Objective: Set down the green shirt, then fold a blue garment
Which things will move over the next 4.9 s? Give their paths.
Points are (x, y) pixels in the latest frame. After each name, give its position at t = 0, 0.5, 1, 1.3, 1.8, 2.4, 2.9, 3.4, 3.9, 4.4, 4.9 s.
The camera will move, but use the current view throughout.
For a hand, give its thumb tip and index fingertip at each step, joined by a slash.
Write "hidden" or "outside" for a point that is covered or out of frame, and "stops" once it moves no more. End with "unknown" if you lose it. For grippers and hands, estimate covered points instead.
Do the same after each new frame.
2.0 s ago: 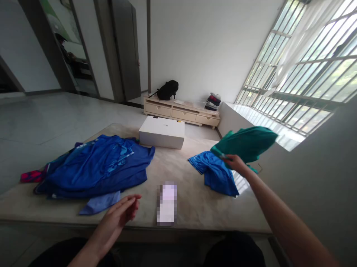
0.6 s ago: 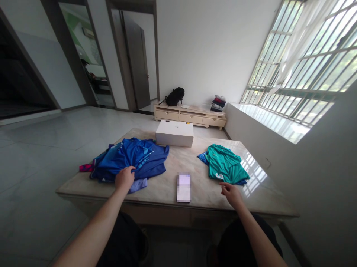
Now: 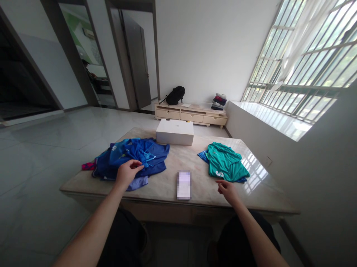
blue garment with light blue print: (129, 154) (177, 222) (181, 247) (182, 239) (173, 234) (183, 226) (179, 225) (178, 228) stops
left hand: (146, 163)/(141, 165) (177, 257)/(194, 245) (178, 243)/(181, 235) (174, 220)/(170, 219) (168, 227)/(171, 224) (168, 217)/(170, 215) (171, 211)/(163, 216) (165, 209)/(164, 209) (163, 205)/(165, 202) (161, 201)/(164, 204) (164, 201)/(166, 197)
right hand: (215, 180)/(215, 183) (173, 246)/(165, 239) (182, 254)/(176, 240) (180, 224)/(177, 232) (196, 214)/(190, 214) (213, 207)/(208, 205) (212, 199)/(210, 195) (208, 198)/(208, 197) (203, 203)/(206, 203) (199, 214)/(198, 208) (200, 213)/(200, 211)

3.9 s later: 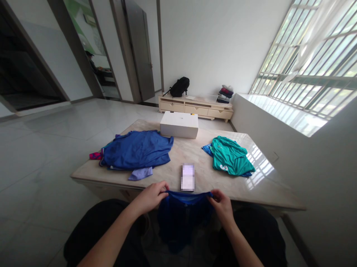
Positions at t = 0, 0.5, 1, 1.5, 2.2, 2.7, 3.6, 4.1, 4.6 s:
blue garment with light blue print: (183, 220) (182, 219) (180, 219) (184, 220) (183, 219) (183, 219) (186, 222) (188, 239) (186, 245)
left hand: (167, 195)/(169, 192) (165, 191)/(168, 194) (168, 191)/(170, 188) (164, 194)/(168, 193) (165, 194)/(169, 192) (165, 192)/(170, 188) (168, 200)/(172, 206) (191, 218)/(193, 226) (193, 220)/(190, 217)
right hand: (207, 195)/(209, 195) (202, 205)/(201, 200) (203, 204)/(203, 202) (207, 200)/(209, 198) (206, 206)/(205, 205) (209, 203)/(210, 203) (223, 206)/(213, 209) (198, 221)/(196, 225) (191, 224)/(192, 222)

